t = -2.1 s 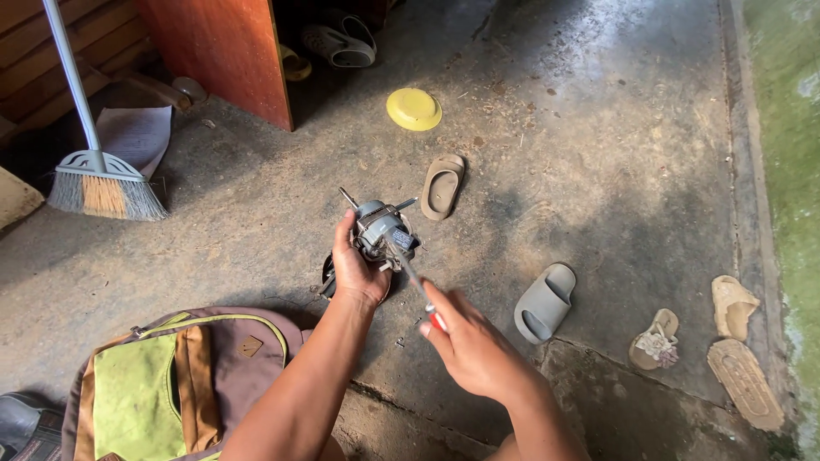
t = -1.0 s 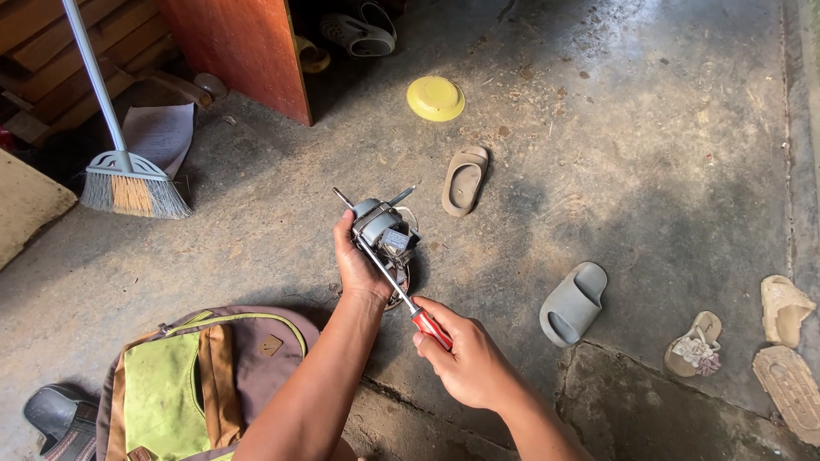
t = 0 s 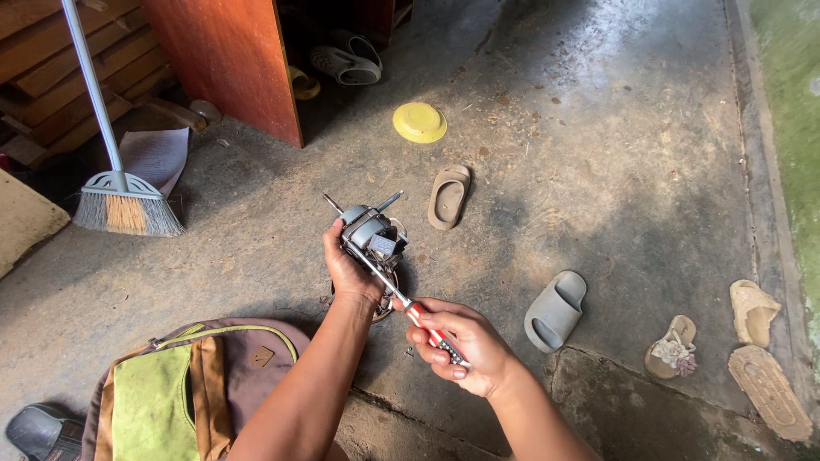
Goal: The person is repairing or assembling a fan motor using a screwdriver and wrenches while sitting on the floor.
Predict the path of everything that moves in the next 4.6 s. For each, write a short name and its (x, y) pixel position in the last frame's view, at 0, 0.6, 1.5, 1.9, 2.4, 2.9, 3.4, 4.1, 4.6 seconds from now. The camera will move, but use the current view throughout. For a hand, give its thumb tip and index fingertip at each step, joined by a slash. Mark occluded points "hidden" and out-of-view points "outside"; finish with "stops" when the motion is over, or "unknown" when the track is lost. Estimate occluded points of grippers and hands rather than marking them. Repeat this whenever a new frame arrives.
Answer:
grey metal fan motor: (369, 233) (375, 230) (393, 240) (390, 246) (396, 247) (399, 239) (384, 237) stops
red and white handled screwdriver: (407, 303) (409, 306) (420, 303) (424, 298) (435, 299) (434, 301) (401, 293) (399, 275) (427, 282)
left hand: (336, 220)/(364, 212) (345, 215)/(372, 210) (374, 217)/(383, 220) (378, 228)/(381, 234) (380, 220)/(380, 231) (385, 216)/(384, 221) (368, 213)/(379, 220) (370, 216)/(374, 222) (373, 213)/(369, 221)
right hand: (422, 319)/(398, 309) (415, 315)/(398, 295) (421, 303)/(399, 299) (419, 312)/(416, 297) (436, 324)/(435, 296) (433, 323)/(437, 288) (398, 308)/(397, 283) (417, 306)/(411, 274) (432, 293)/(436, 278)

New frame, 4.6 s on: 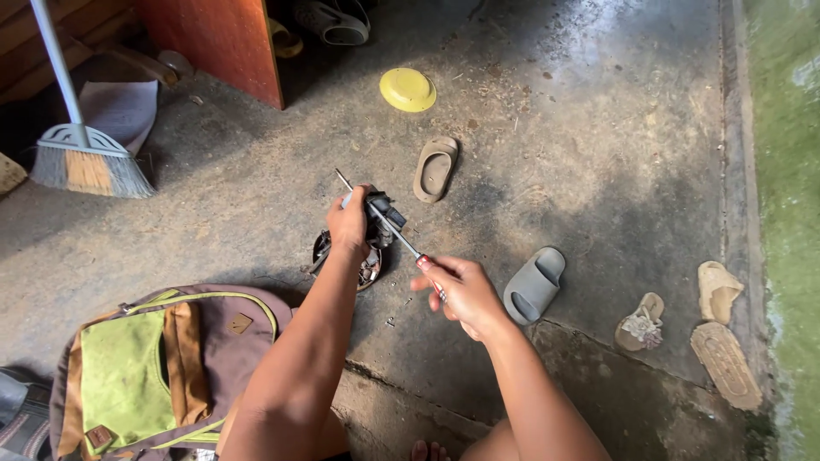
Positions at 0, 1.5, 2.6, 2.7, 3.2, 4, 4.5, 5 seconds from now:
grey metal fan motor: (378, 213) (396, 206) (402, 215) (402, 215) (405, 217) (401, 222) (399, 227) (377, 247)
red and white handled screwdriver: (419, 257) (433, 257) (418, 243) (419, 247) (423, 245) (423, 247) (422, 253) (435, 254)
left hand: (364, 186)/(359, 195) (381, 188)/(379, 187) (391, 192)/(385, 197) (391, 192)/(384, 198) (392, 197)/(388, 200) (392, 198)/(385, 205) (401, 203)/(384, 209) (387, 218)/(370, 222)
right hand: (425, 268)/(428, 254) (432, 265)/(436, 264) (422, 252)/(431, 254) (426, 247)/(426, 253) (426, 251)/(432, 260) (421, 253)/(430, 250) (418, 258)/(429, 255) (433, 263)/(439, 262)

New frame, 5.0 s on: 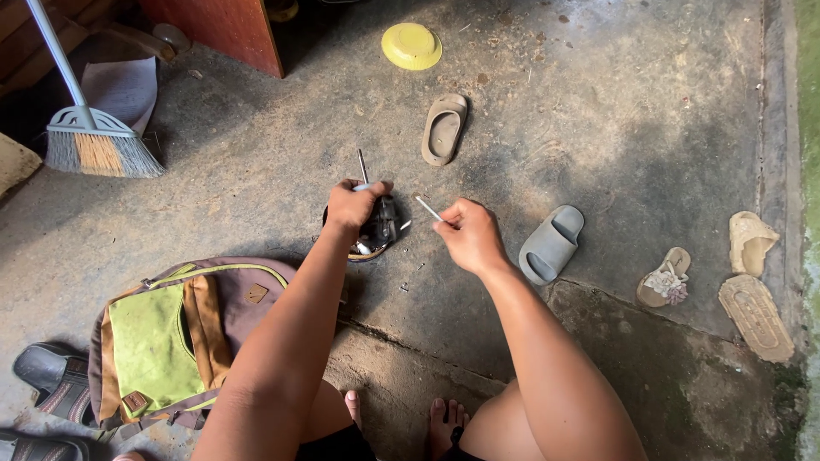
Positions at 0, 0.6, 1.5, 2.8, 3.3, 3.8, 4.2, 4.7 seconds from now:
grey metal fan motor: (377, 213) (380, 228) (375, 270) (349, 193) (358, 152) (353, 142) (349, 134) (364, 141)
red and white handled screwdriver: (437, 216) (413, 223) (420, 252) (415, 265) (415, 171) (415, 195) (414, 204) (399, 211)
left hand: (385, 181)/(368, 187) (395, 212)/(363, 211) (391, 236)/(357, 249) (319, 174)/(346, 171) (322, 125)/(350, 124) (310, 108)/(345, 105) (307, 112)/(344, 99) (326, 123)/(352, 112)
right hand: (434, 225)/(441, 224) (392, 232)/(395, 232) (411, 267)/(416, 270) (413, 247)/(416, 249) (402, 174)/(409, 148) (407, 222)/(407, 177) (410, 230)/(413, 194) (397, 232)/(403, 203)

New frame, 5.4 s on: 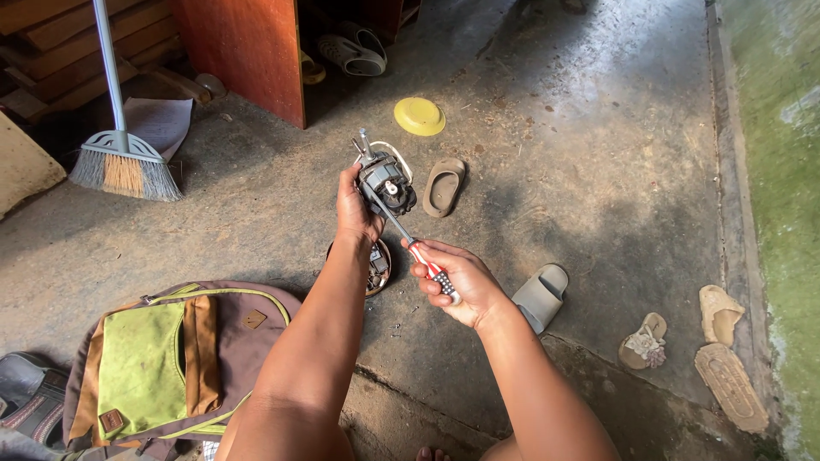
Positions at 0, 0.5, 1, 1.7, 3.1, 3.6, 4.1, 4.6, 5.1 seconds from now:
grey metal fan motor: (386, 186) (374, 188) (382, 194) (390, 197) (376, 207) (375, 220) (372, 225) (372, 228) (381, 222)
red and white handled screwdriver: (411, 242) (391, 253) (399, 250) (400, 258) (391, 275) (392, 272) (389, 276) (389, 278) (408, 271)
left hand: (356, 163)/(377, 159) (340, 163)/(366, 162) (354, 164)/(373, 165) (364, 169)/(380, 171) (348, 178)/(366, 182) (355, 185)/(370, 190) (349, 194)/(371, 199) (355, 194)/(367, 199) (355, 198)/(373, 202)
right hand: (422, 248)/(405, 246) (398, 258)/(388, 260) (410, 253)/(393, 250) (405, 249)/(382, 248) (393, 268)/(375, 270) (393, 280)/(383, 277) (390, 280)/(375, 284) (396, 291)/(395, 279) (406, 291)/(407, 264)

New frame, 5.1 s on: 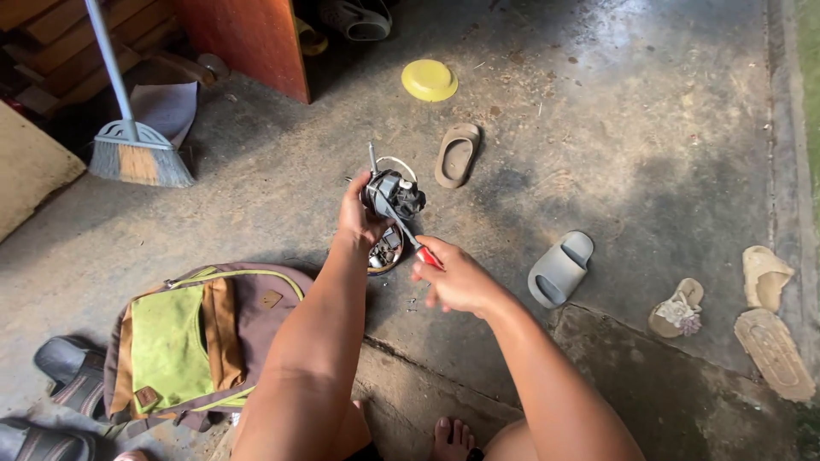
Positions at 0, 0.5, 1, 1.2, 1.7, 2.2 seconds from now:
grey metal fan motor: (391, 196) (386, 207) (377, 221) (373, 216) (366, 221) (366, 225)
red and white handled screwdriver: (418, 247) (408, 258) (391, 268) (379, 264) (377, 264) (373, 261)
left hand: (363, 172)/(382, 176) (367, 177)/(382, 184) (354, 191)/(370, 195) (346, 186)/(367, 190) (342, 194)/(359, 196) (342, 198)/(359, 201)
right hand: (415, 268)/(418, 239) (406, 272)/(409, 243) (390, 278)/(387, 254) (381, 277)/(382, 254) stops

